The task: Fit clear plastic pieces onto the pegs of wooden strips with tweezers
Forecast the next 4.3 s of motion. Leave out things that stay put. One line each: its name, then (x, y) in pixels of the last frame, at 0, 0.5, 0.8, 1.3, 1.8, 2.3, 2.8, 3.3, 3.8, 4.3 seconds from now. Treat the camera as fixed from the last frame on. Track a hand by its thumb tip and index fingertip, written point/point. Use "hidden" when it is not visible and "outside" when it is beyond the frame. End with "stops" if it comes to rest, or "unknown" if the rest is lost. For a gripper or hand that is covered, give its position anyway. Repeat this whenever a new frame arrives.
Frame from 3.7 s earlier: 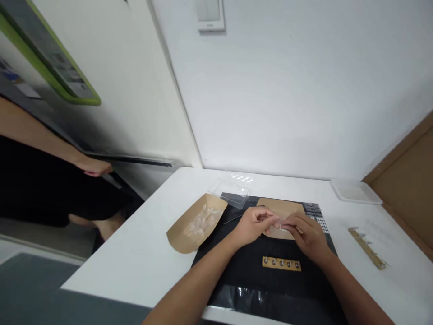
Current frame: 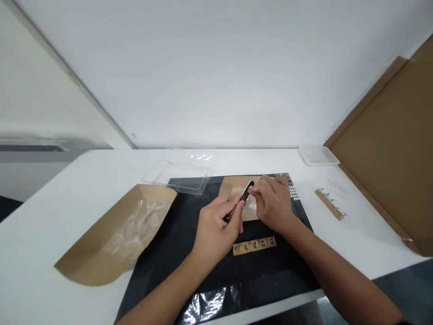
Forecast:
clear plastic nail tip: (249, 190) (246, 191) (246, 195) (245, 195) (246, 195) (248, 198) (253, 196) (252, 198) (250, 203) (250, 203)
left hand: (245, 203)/(243, 228) (244, 202)/(242, 228) (245, 203)/(243, 229) (244, 203)/(243, 229) (244, 203)/(243, 230) (243, 203)/(246, 223) (245, 205)/(248, 196) (245, 204)/(249, 196) (249, 203)/(250, 204) (251, 201)/(252, 202)
right hand: (253, 190)/(257, 201) (251, 192)/(255, 203) (252, 191)/(256, 203) (252, 192)/(257, 204) (253, 189)/(258, 202) (252, 195)/(255, 205) (255, 196)/(254, 198) (254, 198)/(255, 201) (259, 200)/(252, 204) (264, 203)/(253, 207)

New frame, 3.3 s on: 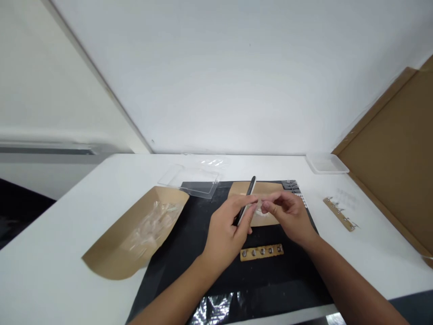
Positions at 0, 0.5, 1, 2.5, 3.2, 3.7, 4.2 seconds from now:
black nail file: (247, 200) (247, 201) (247, 200) (252, 199) (254, 204) (256, 208) (261, 207)
clear plastic nail tip: (260, 202) (259, 207) (259, 207) (262, 206) (264, 207) stops
left hand: (253, 208)/(257, 200) (257, 208)/(259, 208) (260, 205)/(260, 206) (256, 209)/(266, 206) (260, 213)/(259, 197) (261, 214)/(262, 199) (262, 218)/(267, 203)
right hand: (263, 203)/(263, 206) (267, 205)/(261, 209) (272, 208)/(262, 212) (266, 207)/(265, 207) (270, 206)/(266, 208) (272, 208)/(267, 210) (271, 207)/(269, 214)

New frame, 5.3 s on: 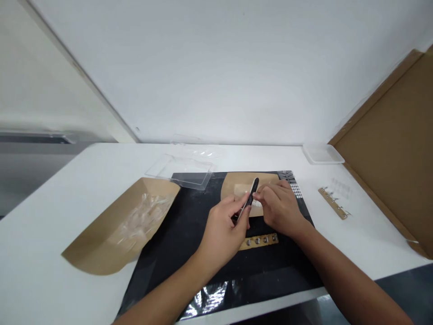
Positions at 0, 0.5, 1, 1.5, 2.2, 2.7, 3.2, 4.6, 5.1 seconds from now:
black nail file: (249, 199) (250, 198) (246, 196) (249, 196) (244, 194) (245, 194) (247, 193) (197, 219) (206, 228)
clear plastic nail tip: (254, 196) (256, 191) (252, 191) (253, 192) (249, 190) (251, 188) (253, 194) hidden (216, 237)
left hand: (250, 206)/(259, 199) (251, 206)/(259, 206) (250, 205)/(258, 199) (250, 205)/(258, 197) (247, 203)/(254, 193) (247, 203)/(255, 193) (249, 202)/(252, 189) (190, 230)/(195, 219) (212, 243)/(218, 240)
right hand: (260, 192)/(259, 201) (262, 190)/(261, 200) (259, 190)/(261, 201) (260, 189)/(259, 199) (257, 191)/(255, 199) (260, 188)/(257, 197) (259, 193)/(256, 199) (248, 232)/(250, 215) (233, 285)/(237, 249)

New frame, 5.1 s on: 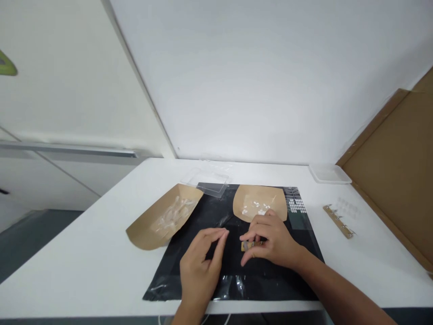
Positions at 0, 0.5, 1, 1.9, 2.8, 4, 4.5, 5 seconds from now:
clear plastic nail tip: (227, 231) (242, 245) (243, 244) (242, 244) (243, 242) (242, 242) (242, 244) (243, 246)
left hand: (224, 235)/(228, 234) (243, 246)/(244, 249) (244, 245)/(243, 251) (241, 244)/(241, 243) stops
right hand: (237, 268)/(242, 243) (233, 259)/(243, 242) (236, 260)/(238, 241) (239, 250)/(252, 242) (238, 248)/(246, 241) (242, 247)/(250, 249) (242, 246)/(251, 250) (243, 249)/(251, 245)

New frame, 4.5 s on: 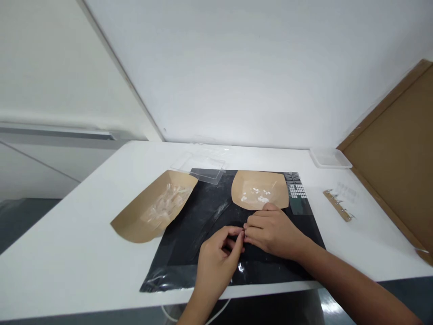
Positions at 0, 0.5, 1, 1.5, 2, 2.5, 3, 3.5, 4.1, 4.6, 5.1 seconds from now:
clear plastic nail tip: hidden hidden hidden hidden hidden (153, 212) (143, 206) (145, 207) (248, 224) (249, 211) (257, 205)
left hand: (244, 235)/(245, 234) (243, 234)/(243, 233) (243, 233)/(242, 234) (163, 224)/(166, 214) (157, 221)/(158, 212) (148, 216)/(149, 218) (140, 210)/(141, 214) (148, 210)/(147, 212) (248, 229)/(244, 224) (227, 223)/(228, 209) (213, 221)/(211, 216)
right hand: (244, 234)/(253, 237) (244, 237)/(253, 233) (243, 242)/(249, 230) (245, 239)/(250, 225) (254, 219)/(247, 205) (256, 217)/(247, 204) (255, 218)/(246, 205) (255, 218)/(246, 207) (250, 226)/(247, 218) (253, 216)/(250, 216) (259, 205)/(260, 203)

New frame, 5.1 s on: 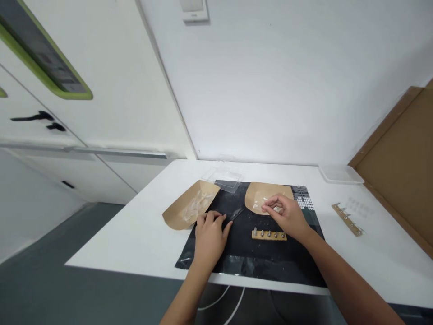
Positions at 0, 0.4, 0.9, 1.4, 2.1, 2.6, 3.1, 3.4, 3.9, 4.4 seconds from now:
black nail file: (235, 215) (239, 192) (266, 194) (266, 195) stops
clear plastic nail tip: (263, 207) (265, 202) (275, 193) (273, 191) (274, 190) (273, 189) (272, 192) (270, 194) (266, 199) (266, 198)
left hand: (230, 221)/(228, 218) (236, 199)/(235, 199) (263, 197)/(267, 194) (264, 197)/(268, 195) (264, 198)/(269, 194) (265, 199)/(265, 215) (265, 201)/(271, 200) (264, 200)/(270, 203) (264, 199)/(265, 214) (263, 199)/(263, 215)
right hand: (264, 207)/(266, 206) (268, 204)/(266, 205) (276, 194)/(274, 195) (275, 193)/(275, 198) (276, 191)/(276, 195) (274, 190)/(276, 199) (274, 192)/(275, 200) (272, 194)/(274, 203) (271, 195)/(271, 203) (272, 195)/(270, 201)

